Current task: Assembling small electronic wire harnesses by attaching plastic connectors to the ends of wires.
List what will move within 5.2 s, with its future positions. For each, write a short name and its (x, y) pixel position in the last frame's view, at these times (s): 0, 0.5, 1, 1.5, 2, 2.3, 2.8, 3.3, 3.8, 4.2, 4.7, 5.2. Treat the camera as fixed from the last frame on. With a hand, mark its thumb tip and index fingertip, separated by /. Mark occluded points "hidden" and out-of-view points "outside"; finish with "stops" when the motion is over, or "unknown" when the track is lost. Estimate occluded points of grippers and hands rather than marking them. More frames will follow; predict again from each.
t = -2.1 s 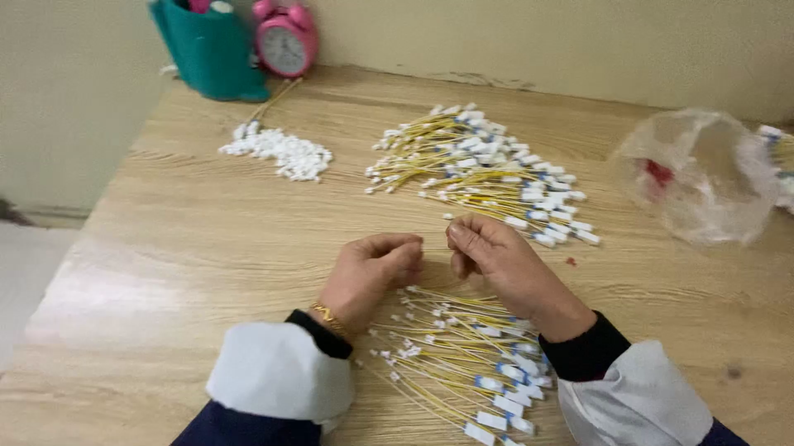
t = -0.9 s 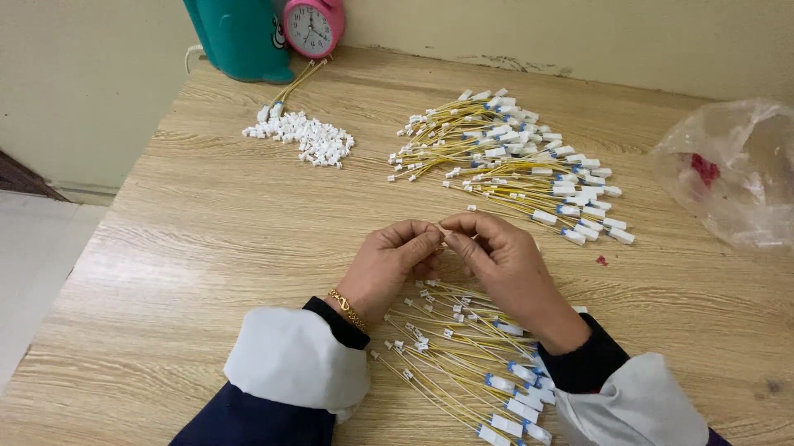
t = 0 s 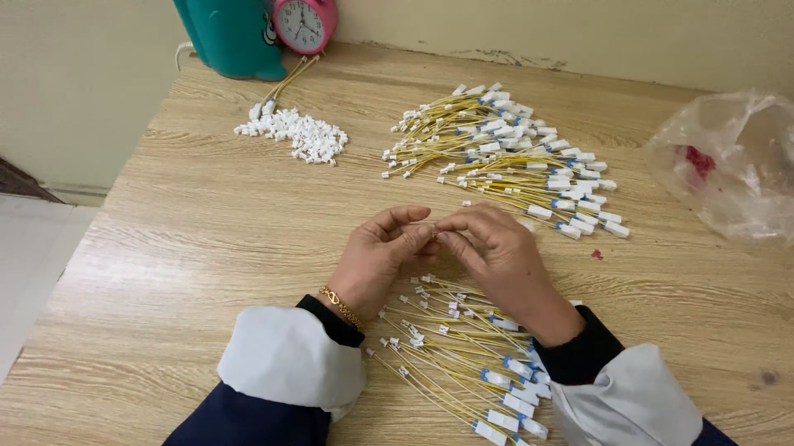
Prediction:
yellow wire harness with white connectors: (466, 232) (468, 236) (467, 239) (467, 240) (467, 241) (469, 242) (469, 240) (471, 243) (495, 272) (501, 281) stops
left hand: (427, 228)/(426, 216) (429, 228)/(434, 234) (430, 230)/(437, 237) (428, 230)/(435, 236) (430, 231)/(436, 237) (428, 231)/(434, 238) (432, 233)/(439, 237) (435, 234)/(441, 237) (452, 266)/(452, 263) (451, 272)/(445, 267) (435, 252)/(441, 238) (427, 246)/(431, 217)
right hand: (445, 228)/(435, 223) (442, 231)/(436, 226) (445, 229)/(434, 224) (443, 233)/(437, 229) (443, 231)/(431, 224) (446, 231)/(431, 223) (448, 240)/(439, 231) (450, 239)/(437, 230) (509, 264)/(494, 258) (569, 238)/(570, 227) (564, 237)/(562, 225) (558, 240)/(556, 224)

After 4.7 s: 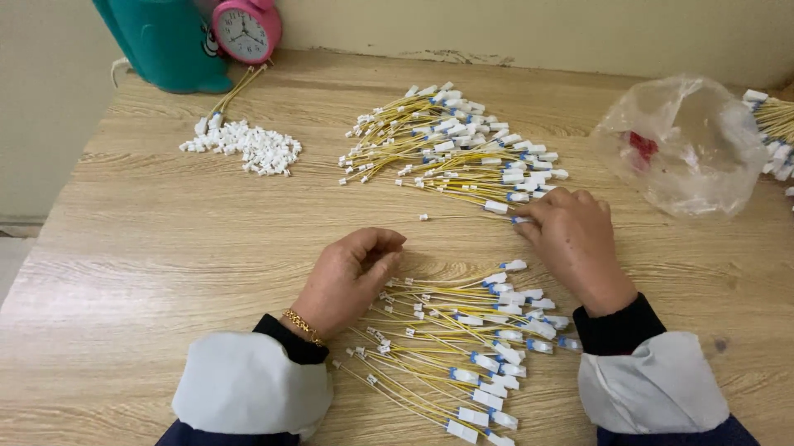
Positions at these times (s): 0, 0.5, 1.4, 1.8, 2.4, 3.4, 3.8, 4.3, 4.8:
yellow wire harness with white connectors: (475, 217) (469, 218) (444, 227) (447, 233) (423, 229) (436, 241) (435, 238) (428, 234) (422, 239)
left hand: (395, 255)/(402, 240) (388, 250)/(391, 220) (394, 244)/(394, 226) (387, 244)/(390, 234) (374, 237)/(367, 238) (379, 237)/(383, 235) (381, 238)/(382, 232) (395, 239)/(395, 232) (393, 235)/(399, 236)
right hand: (523, 228)/(520, 216) (517, 232)/(514, 216) (503, 241)/(505, 232) (516, 235)/(506, 220) (586, 228)/(580, 222) (554, 245)/(559, 248) (561, 247)/(565, 243) (412, 230)/(412, 235) (397, 231)/(398, 231)

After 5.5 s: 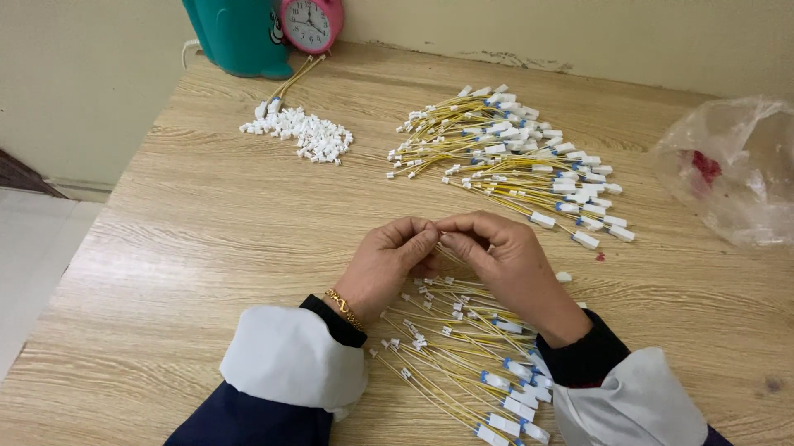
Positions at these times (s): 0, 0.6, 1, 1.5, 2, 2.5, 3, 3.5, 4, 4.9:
yellow wire harness with white connectors: (474, 251) (473, 245) (473, 244) (473, 246) (472, 246) (472, 246) (472, 246) (473, 248) (480, 246) (495, 274)
left hand: (434, 231)/(438, 239) (430, 227)/(432, 221) (427, 232)/(427, 215) (429, 234)/(429, 214) (427, 232)/(424, 212) (427, 231)/(423, 214) (429, 233)/(426, 216) (431, 236)/(429, 216) (436, 239)/(435, 217) (443, 258)/(457, 252)
right hand: (442, 231)/(434, 224) (442, 235)/(435, 227) (443, 236)/(437, 229) (445, 234)/(434, 229) (443, 235)/(432, 228) (444, 234)/(437, 227) (444, 235)/(438, 229) (445, 237)/(435, 231) (449, 248)/(444, 239) (535, 221)/(528, 210)

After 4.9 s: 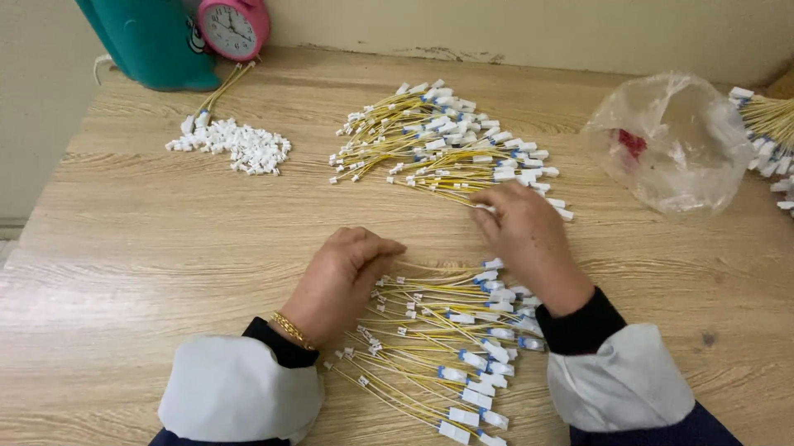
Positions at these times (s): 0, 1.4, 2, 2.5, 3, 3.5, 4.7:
yellow wire harness with white connectors: (439, 192) (422, 230) (421, 243) (423, 231) (423, 231) (424, 233) (424, 242)
left hand: (392, 258)/(404, 251) (363, 224)/(364, 219) (369, 231)/(371, 223) (366, 235)/(366, 217) (364, 236)/(365, 221) (367, 237)/(369, 224) (379, 242)/(380, 229)
right hand: (479, 211)/(471, 200) (482, 234)/(473, 222) (473, 213)/(458, 196) (565, 244)/(557, 230) (572, 245)/(559, 235) (571, 244)/(553, 240) (550, 235)/(553, 232)

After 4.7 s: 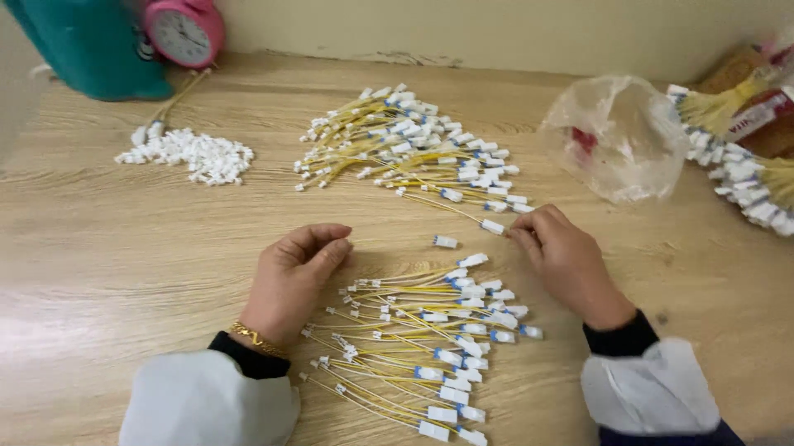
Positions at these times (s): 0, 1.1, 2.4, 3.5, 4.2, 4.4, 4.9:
yellow wire harness with white connectors: (395, 245) (371, 254) (371, 256) (380, 245) stops
right hand: (515, 232)/(517, 228) (347, 243)/(355, 238) (349, 245)/(343, 242) stops

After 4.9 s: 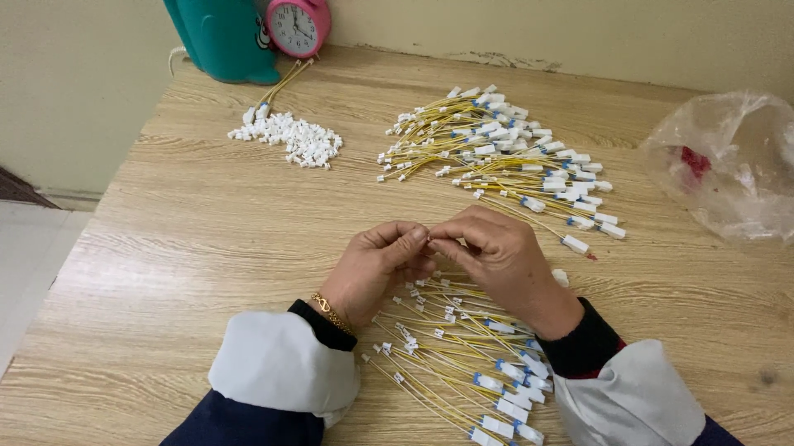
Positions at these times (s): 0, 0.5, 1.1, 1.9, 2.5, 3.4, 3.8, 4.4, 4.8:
yellow wire harness with white connectors: (465, 245) (466, 243) (467, 243) (473, 249) (489, 266) (471, 281) stops
yellow wire harness with white connectors: (528, 216) (528, 216) (528, 216) (528, 216) (498, 259) (488, 231) (485, 238) (472, 228) (477, 234)
left hand: (422, 229)/(431, 238) (424, 229)/(435, 236) (425, 230)/(434, 237) (431, 239)/(440, 237) (440, 264)/(443, 260) (444, 283)/(444, 280) (431, 276)/(439, 250) (417, 229)/(421, 211) (413, 229)/(415, 222)
right hand: (434, 238)/(427, 232) (435, 236)/(429, 232) (440, 243)/(433, 236) (442, 246)/(431, 240) (525, 241)/(514, 229) (535, 232)/(525, 229) (533, 246)/(527, 245) (527, 249)/(519, 250) (526, 256)/(521, 241)

